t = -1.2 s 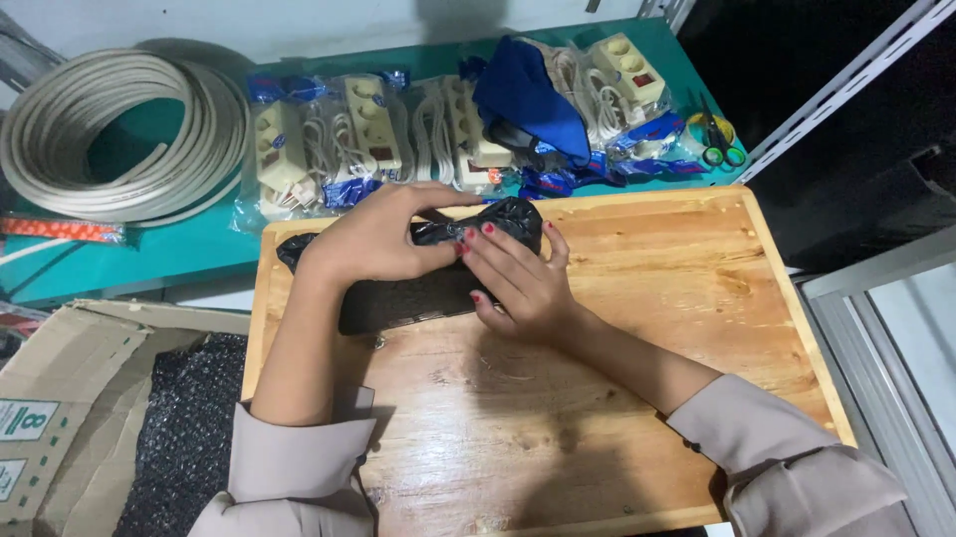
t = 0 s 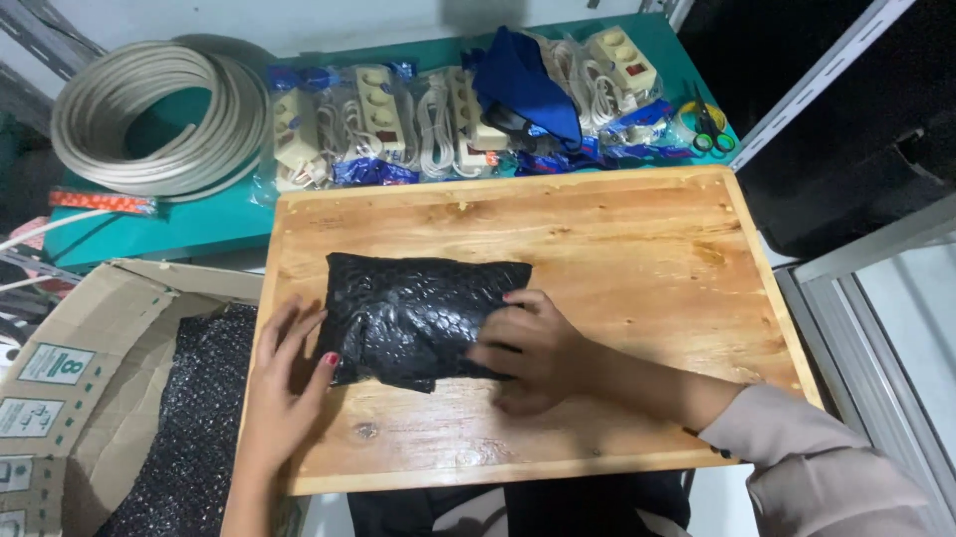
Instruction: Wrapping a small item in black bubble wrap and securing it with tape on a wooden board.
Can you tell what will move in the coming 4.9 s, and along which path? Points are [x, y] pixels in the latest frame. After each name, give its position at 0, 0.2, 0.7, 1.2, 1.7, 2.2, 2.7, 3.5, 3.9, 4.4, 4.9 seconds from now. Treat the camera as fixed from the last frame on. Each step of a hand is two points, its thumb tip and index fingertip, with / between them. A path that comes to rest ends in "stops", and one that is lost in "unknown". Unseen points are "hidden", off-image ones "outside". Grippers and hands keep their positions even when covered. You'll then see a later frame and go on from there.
black bubble-wrapped package: [423, 319] [410, 319] [427, 322] [452, 348] [702, 206] outside outside outside outside outside hidden
left hand: [328, 356]/[326, 313] [367, 323]/[346, 270] [389, 319]/[386, 281] [366, 332]/[355, 328] [606, 236]/[590, 155] outside outside outside outside outside [582, 179]/[598, 126]
right hand: [489, 394]/[475, 359] [432, 337]/[425, 262] [453, 323]/[445, 248] [503, 357]/[506, 317] [843, 237]/[782, 216] outside outside outside outside outside [621, 216]/[623, 172]

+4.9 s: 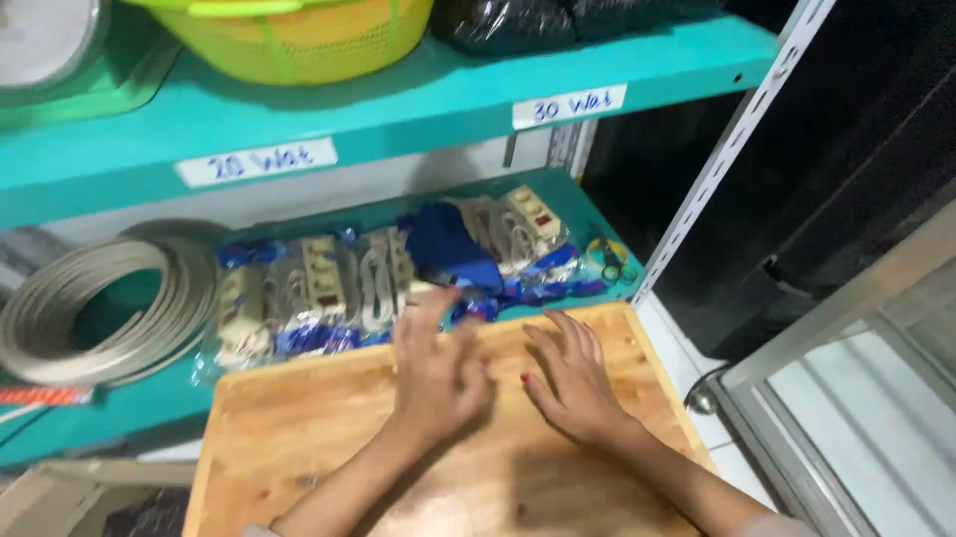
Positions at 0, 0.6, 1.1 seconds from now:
left hand: [474, 360]/[478, 320] [427, 390]/[411, 353] [428, 392]/[411, 354]
right hand: [527, 373]/[525, 332] [504, 380]/[499, 349] [506, 381]/[500, 349]

